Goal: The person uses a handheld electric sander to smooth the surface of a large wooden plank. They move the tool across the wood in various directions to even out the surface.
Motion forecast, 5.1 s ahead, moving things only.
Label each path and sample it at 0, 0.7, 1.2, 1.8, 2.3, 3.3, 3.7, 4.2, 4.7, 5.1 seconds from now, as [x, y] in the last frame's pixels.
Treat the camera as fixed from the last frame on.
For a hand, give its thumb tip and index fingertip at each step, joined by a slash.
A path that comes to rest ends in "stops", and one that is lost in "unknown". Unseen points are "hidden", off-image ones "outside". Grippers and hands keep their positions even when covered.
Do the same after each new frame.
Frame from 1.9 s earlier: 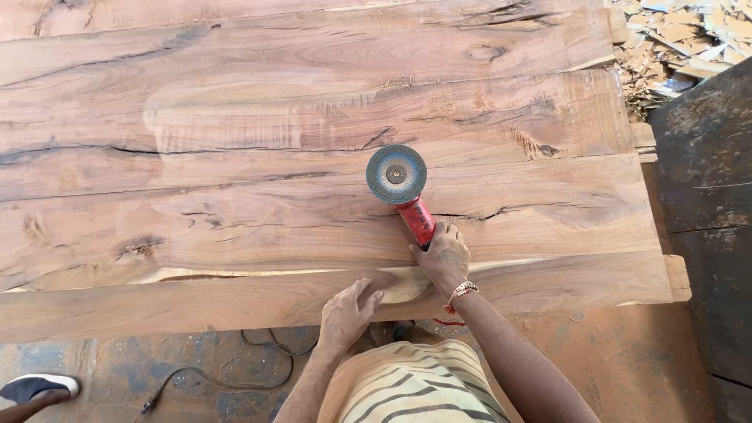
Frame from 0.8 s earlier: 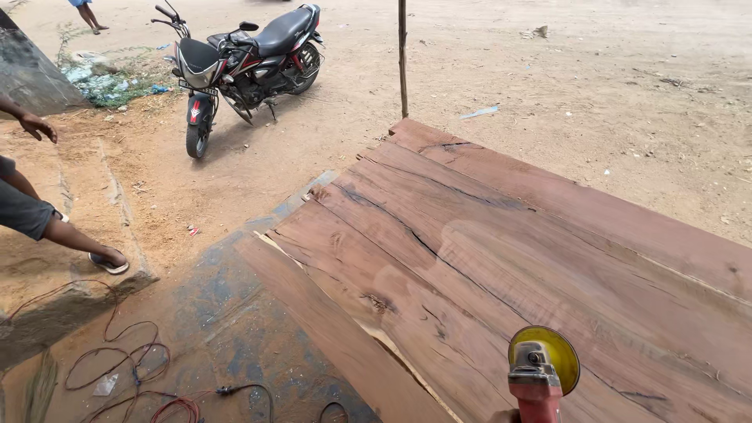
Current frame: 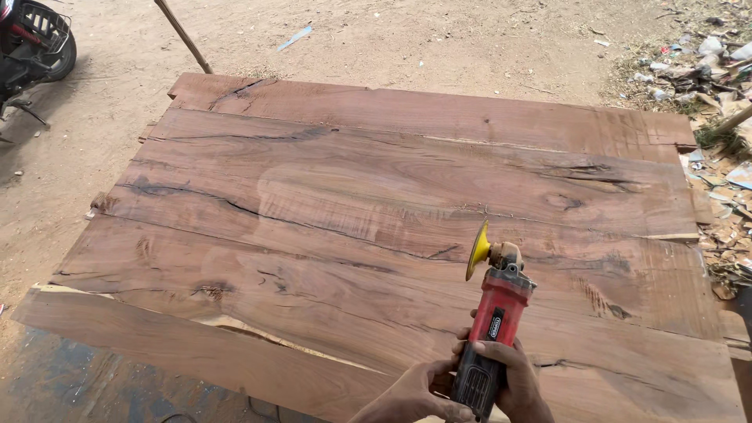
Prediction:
red electric sander with yellow disc: [499, 308] [523, 320] [512, 295] [431, 230] [504, 241] [629, 287] [658, 299] [579, 278] [449, 240] [549, 258]
left hand: [467, 406]/[472, 367] outside/[511, 396] [499, 358]/[492, 340] [452, 225]/[455, 240] [530, 240]/[527, 256] [671, 299]/[655, 316] [699, 318]/[675, 336] [622, 300]/[603, 303] [476, 245]/[471, 259] [578, 273]/[568, 280]
right hand: [479, 345]/[475, 322] [508, 342]/[501, 330] [492, 321]/[504, 311] [438, 250]/[448, 248] [505, 271]/[513, 269] [624, 323]/[636, 327] [647, 328]/[650, 341] [567, 321]/[576, 301] [454, 277]/[463, 273] [546, 299]/[560, 297]

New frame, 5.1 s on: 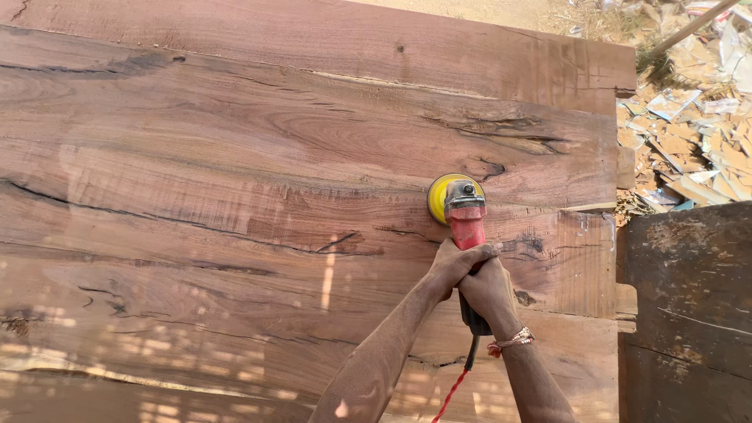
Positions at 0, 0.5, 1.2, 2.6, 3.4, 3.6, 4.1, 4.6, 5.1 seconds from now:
red electric sander with yellow disc: [466, 226] [528, 247] [394, 213] [354, 246] [401, 238] [455, 243] [582, 286] [521, 297] [582, 261]
left hand: [493, 249]/[483, 252] [552, 277]/[529, 281] [423, 231]/[414, 235] [385, 266]/[375, 265] [430, 260]/[419, 264] [487, 271]/[472, 273] [619, 326]/[589, 321] [559, 332]/[538, 320] [620, 295]/[593, 290]
right hand: [457, 273]/[473, 267] [497, 286]/[497, 290] [389, 261]/[403, 249] [351, 299]/[364, 291] [394, 291]/[411, 280] [442, 292]/[457, 285] [555, 329]/[563, 332] [508, 348]/[512, 348] [561, 312]/[568, 313]

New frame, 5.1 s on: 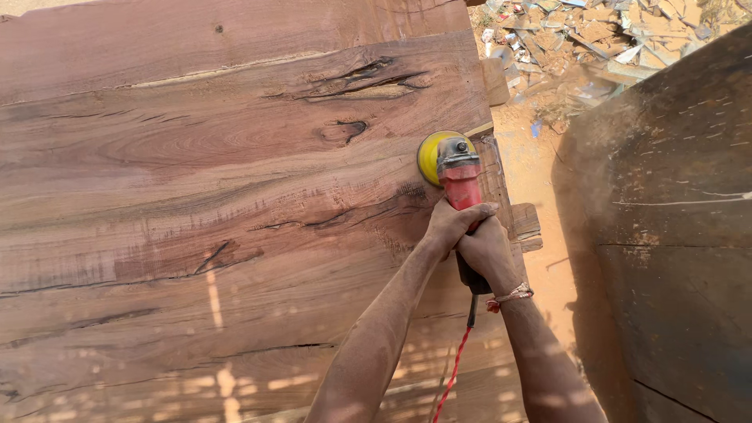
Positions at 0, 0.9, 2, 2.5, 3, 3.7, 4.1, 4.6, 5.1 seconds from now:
red electric sander with yellow disc: [461, 184] [448, 229] [344, 276] [482, 264] [378, 276] [273, 251] [380, 266] [478, 262] [179, 281]
left hand: [490, 206]/[476, 208] [483, 255]/[466, 254] [377, 290]/[370, 292] [513, 295]/[494, 286] [400, 306]/[384, 295] [299, 265]/[300, 264] [403, 292]/[393, 290] [495, 304]/[473, 294] [211, 282]/[217, 284]
right hand: [453, 235]/[464, 234] [450, 276]/[458, 273] [360, 325]/[374, 313] [475, 309]/[479, 300] [374, 326]/[388, 316] [281, 298]/[299, 289] [381, 316]/[396, 304] [450, 302]/[460, 304] [214, 325]/[228, 300]

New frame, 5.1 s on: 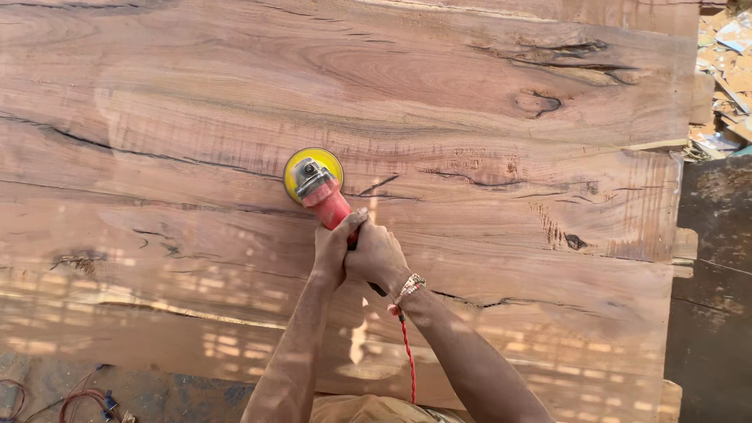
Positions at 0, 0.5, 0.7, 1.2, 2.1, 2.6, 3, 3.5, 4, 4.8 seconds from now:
red electric sander with yellow disc: [327, 202] [438, 198] [496, 214] [597, 236] [579, 200] [555, 282] [462, 246] [595, 308] [412, 248] [407, 241]
left hand: [360, 212]/[355, 216] [468, 219]/[457, 222] [526, 242]/[503, 233] [623, 277]/[585, 269] [614, 235]/[582, 230] [581, 319]/[538, 294] [500, 269]/[479, 263] [610, 355]/[570, 332] [435, 277]/[415, 262] [427, 267]/[406, 254]
right hand: [349, 252]/[359, 234] [431, 247]/[447, 238] [481, 260]/[494, 254] [566, 276]/[573, 279] [556, 245]/[566, 243] [527, 318]/[533, 315] [464, 294]/[474, 288] [555, 338]/[561, 345] [395, 293]/[412, 287] [396, 286]/[411, 282]

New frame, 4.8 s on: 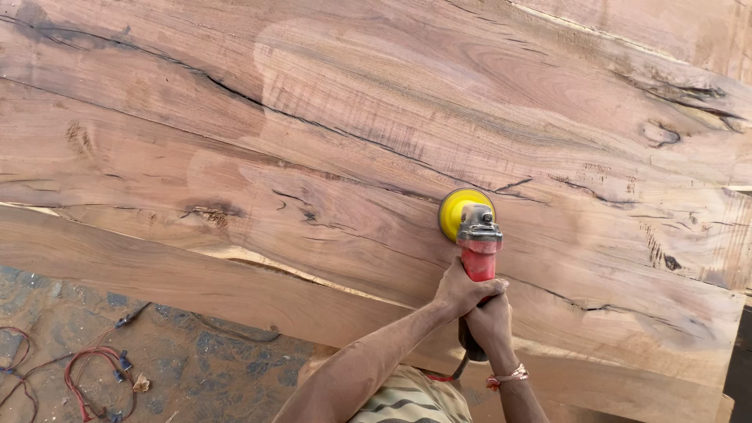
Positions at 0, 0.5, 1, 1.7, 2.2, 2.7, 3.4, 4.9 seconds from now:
red electric sander with yellow disc: [478, 255] [496, 263] [324, 195] [332, 203] [383, 245] [422, 263] [419, 261] [172, 97]
left hand: [504, 286]/[472, 266] [510, 303]/[484, 286] [344, 220]/[340, 215] [346, 229]/[351, 230] [394, 278]/[389, 270] [434, 300]/[425, 286] [421, 302]/[411, 282] [186, 109]/[198, 121]
right hand: [461, 295]/[472, 293] [464, 294]/[477, 294] [308, 244]/[331, 237] [319, 252]/[339, 246] [361, 291]/[379, 291] [392, 305]/[408, 309] [380, 295]/[396, 300] [174, 150]/[204, 144]

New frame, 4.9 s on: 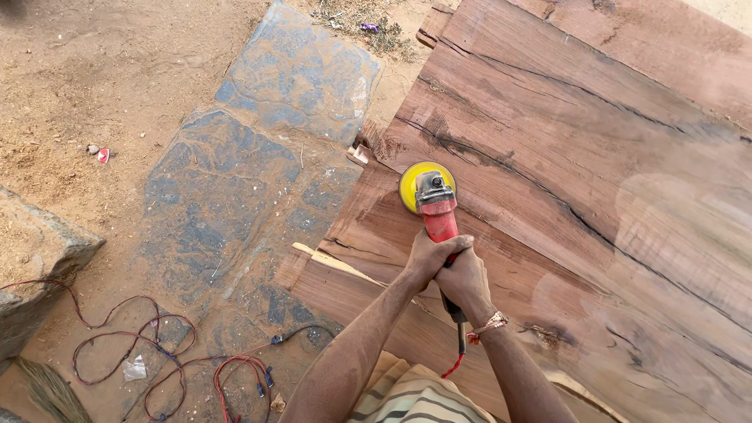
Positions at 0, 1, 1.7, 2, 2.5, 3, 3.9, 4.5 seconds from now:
red electric sander with yellow disc: [438, 217] [592, 351] [404, 254] [490, 303] [553, 353] [611, 389] [553, 339] [490, 287]
left hand: [467, 239]/[456, 241] [606, 400]/[579, 380] [433, 275]/[424, 281] [516, 337]/[502, 333] [583, 397]/[562, 382] outside/[611, 411] [576, 385]/[549, 356] [506, 325]/[487, 311]
right hand: [435, 264]/[451, 257] [547, 374]/[554, 382] [404, 306]/[417, 293] [470, 349]/[492, 342] [522, 392]/[540, 389] outside [513, 369]/[525, 369] [455, 325]/[466, 326]

